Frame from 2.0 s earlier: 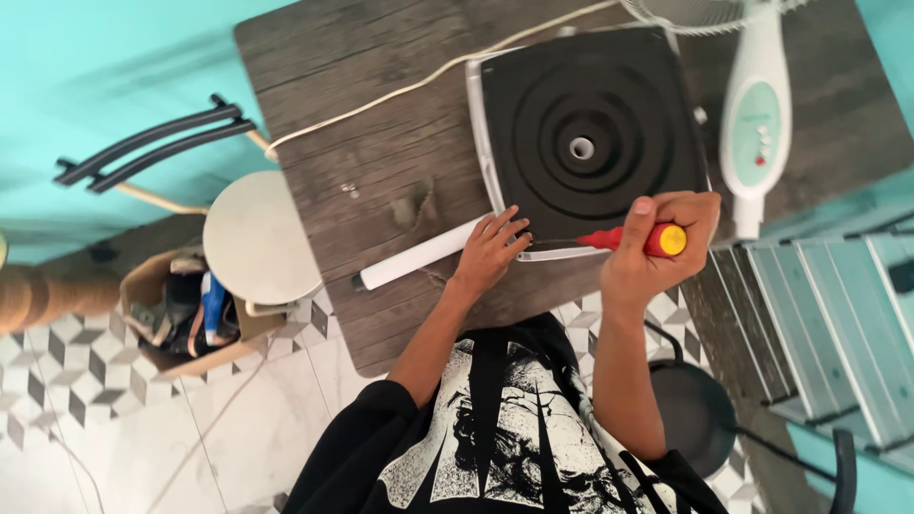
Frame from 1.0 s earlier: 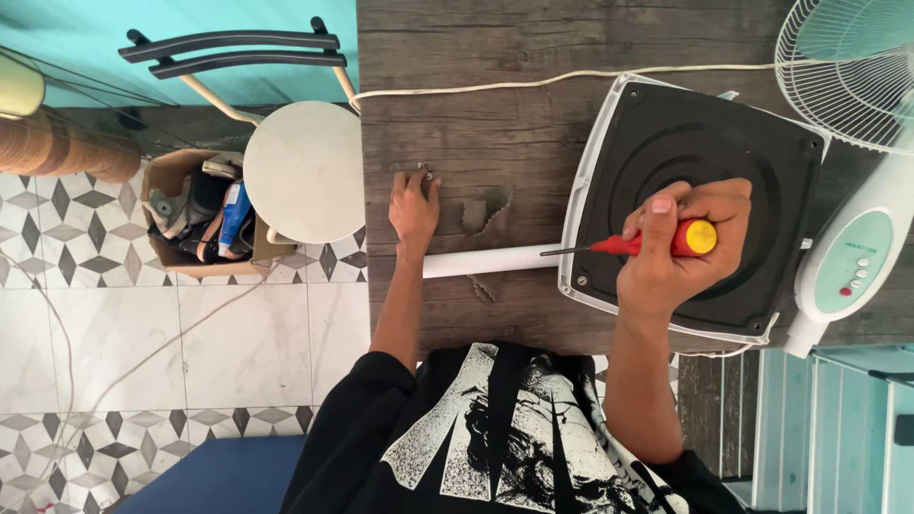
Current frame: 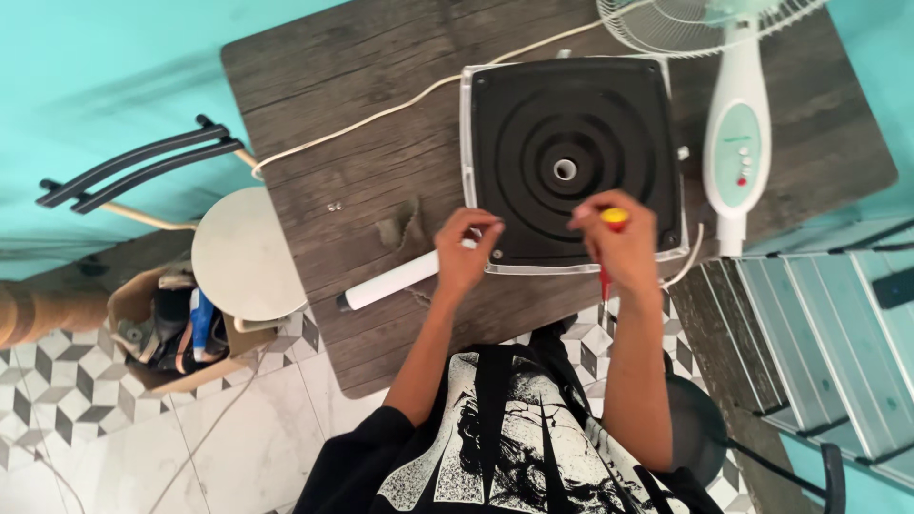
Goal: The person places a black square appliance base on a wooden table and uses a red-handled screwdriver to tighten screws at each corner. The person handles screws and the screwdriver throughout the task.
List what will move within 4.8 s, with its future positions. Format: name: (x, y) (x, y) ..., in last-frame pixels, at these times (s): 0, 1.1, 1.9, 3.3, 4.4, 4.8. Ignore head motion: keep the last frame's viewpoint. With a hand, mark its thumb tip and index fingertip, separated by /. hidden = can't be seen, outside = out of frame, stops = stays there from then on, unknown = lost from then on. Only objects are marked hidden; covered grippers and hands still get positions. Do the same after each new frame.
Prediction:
red-handled screwdriver with yellow cap: (606, 268) (660, 329) (676, 272) (669, 294) (812, 338) (800, 338)
black square fan base: (568, 166) (573, 183) (555, 184) (570, 180) stops
left hand: (499, 227)/(494, 221) (642, 282)/(645, 264) (624, 289)/(656, 245) (618, 296)/(653, 261) (615, 295)/(645, 273) (614, 295)/(644, 272)
right hand: (581, 210)/(582, 212) (661, 279)/(664, 276) (663, 270)/(664, 262) (658, 281)/(659, 275) (885, 367)/outside (870, 365)/(911, 369)

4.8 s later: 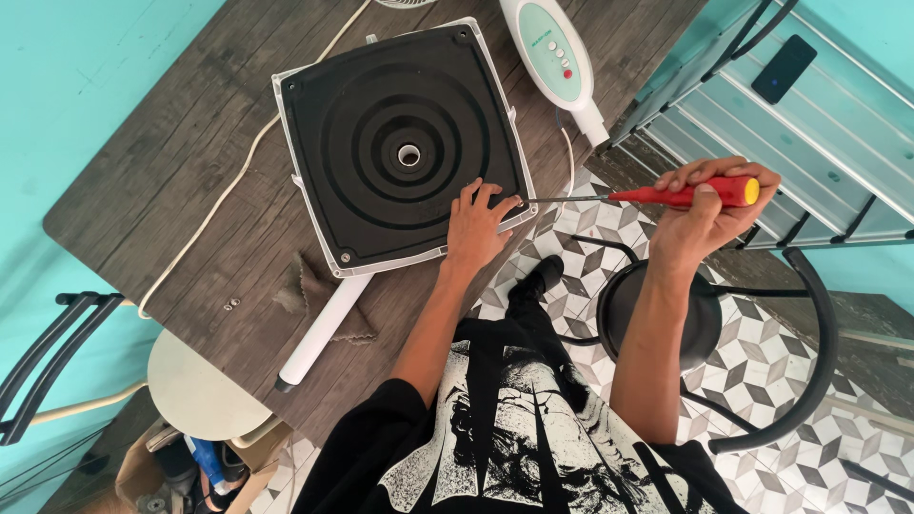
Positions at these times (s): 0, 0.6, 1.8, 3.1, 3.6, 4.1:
red-handled screwdriver with yellow cap: (641, 196) (646, 197) (637, 197) (582, 160) (579, 172) (580, 169)
right hand: (706, 187)/(734, 173) (713, 188)/(741, 177) (705, 183)/(735, 171) (621, 144)/(649, 87) (572, 141)/(630, 113) (571, 159)/(620, 118)

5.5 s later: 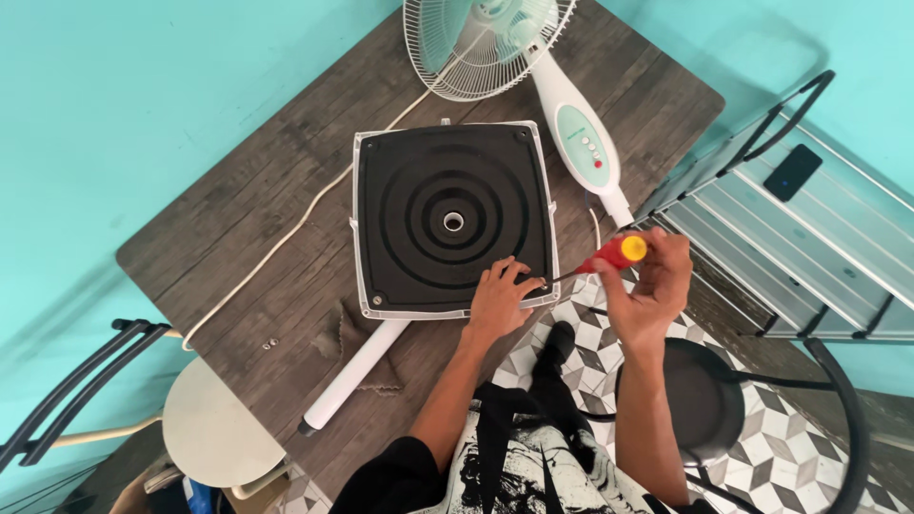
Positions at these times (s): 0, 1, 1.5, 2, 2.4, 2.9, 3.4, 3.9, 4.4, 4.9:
red-handled screwdriver with yellow cap: (594, 264) (596, 282) (597, 273) (593, 285) (586, 286) (602, 290) (597, 287) (606, 280) stops
small metal screw: (544, 283) (544, 291) (544, 291) (545, 290) (545, 290) (551, 289) (556, 286) (558, 281) stops
right hand: (597, 259)/(636, 235) (585, 274)/(642, 261) (615, 278)/(628, 248) (591, 281)/(617, 262) (577, 286)/(607, 259) (591, 297)/(629, 260) (586, 294)/(627, 267) (626, 288)/(640, 249) (597, 279)/(629, 252) (611, 279)/(637, 252)

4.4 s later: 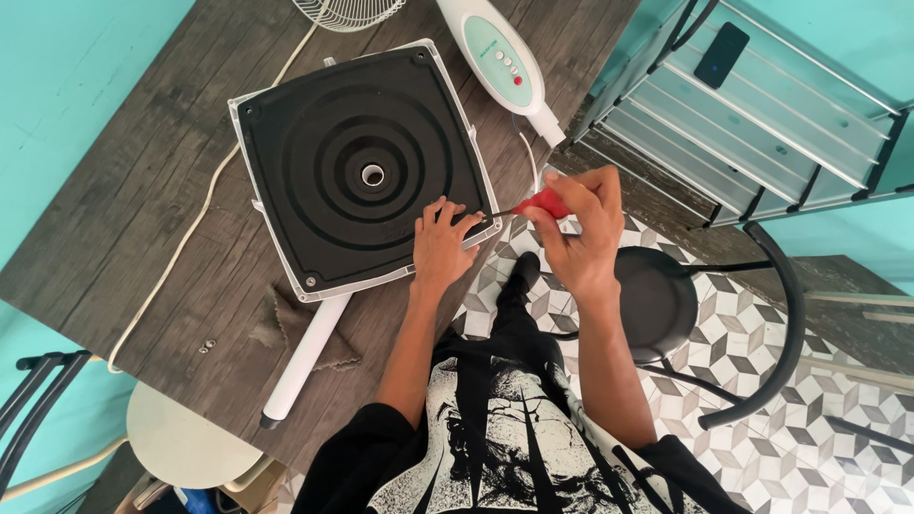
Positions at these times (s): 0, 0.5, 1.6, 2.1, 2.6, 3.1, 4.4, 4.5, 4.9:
red-handled screwdriver with yellow cap: (533, 206) (536, 203) (532, 204) (528, 205) (527, 208) (505, 198) (492, 182) stops
small metal screw: (483, 217) (486, 217) (483, 215) (476, 218) (469, 220) (459, 217) (447, 217) stops
right hand: (522, 207)/(550, 171) (536, 205)/(557, 170) (555, 215)/(562, 173) (521, 210)/(565, 178) (555, 211)/(571, 190) (521, 202)/(541, 174) (505, 186)/(537, 157) (508, 182)/(552, 154) (512, 184)/(548, 159)

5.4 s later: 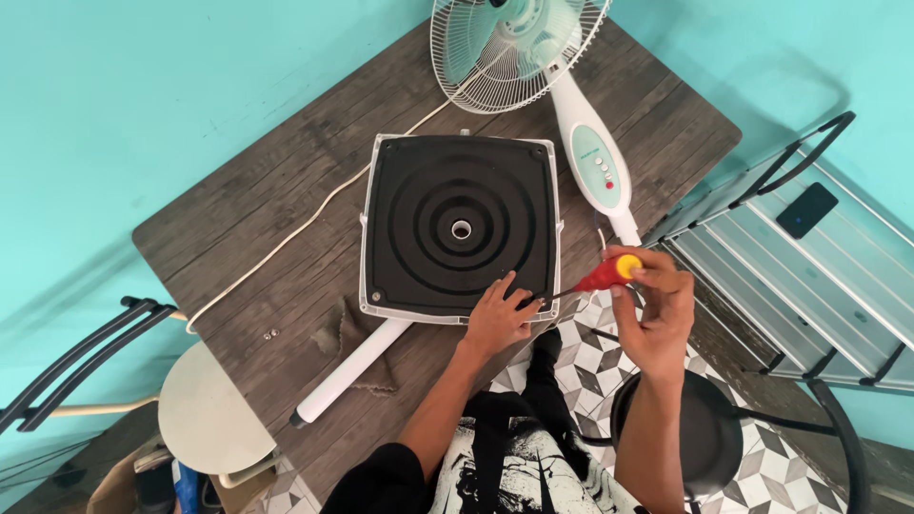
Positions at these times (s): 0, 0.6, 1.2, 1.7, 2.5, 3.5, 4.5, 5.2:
red-handled screwdriver with yellow cap: (591, 281) (598, 297) (596, 294) (590, 297) (596, 307) (606, 305) (595, 303) (583, 299)
right hand: (614, 284)/(641, 275) (612, 300)/(648, 295) (611, 297)/(636, 287) (591, 296)/(615, 285) (593, 301)/(628, 292) (621, 312)/(652, 282) (606, 305)/(641, 284) (576, 289)/(624, 281)

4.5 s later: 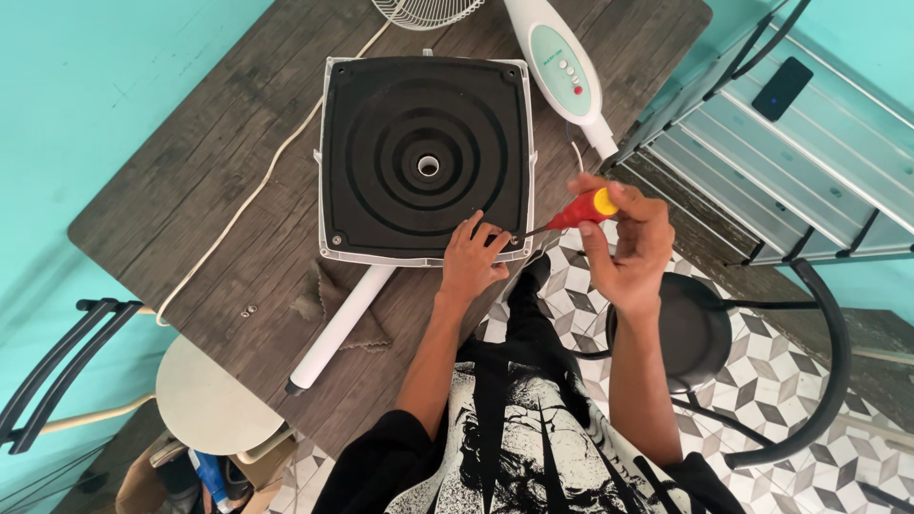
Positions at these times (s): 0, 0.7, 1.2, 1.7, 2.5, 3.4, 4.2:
red-handled screwdriver with yellow cap: (564, 220) (551, 218) (545, 207) (553, 203) (556, 219) (562, 233) (554, 232)
right hand: (576, 220)/(610, 190) (543, 209)/(592, 190) (557, 200)/(592, 180) (565, 177)/(612, 165) (565, 206)/(613, 206) (576, 223)/(620, 229) (556, 224)/(601, 213)

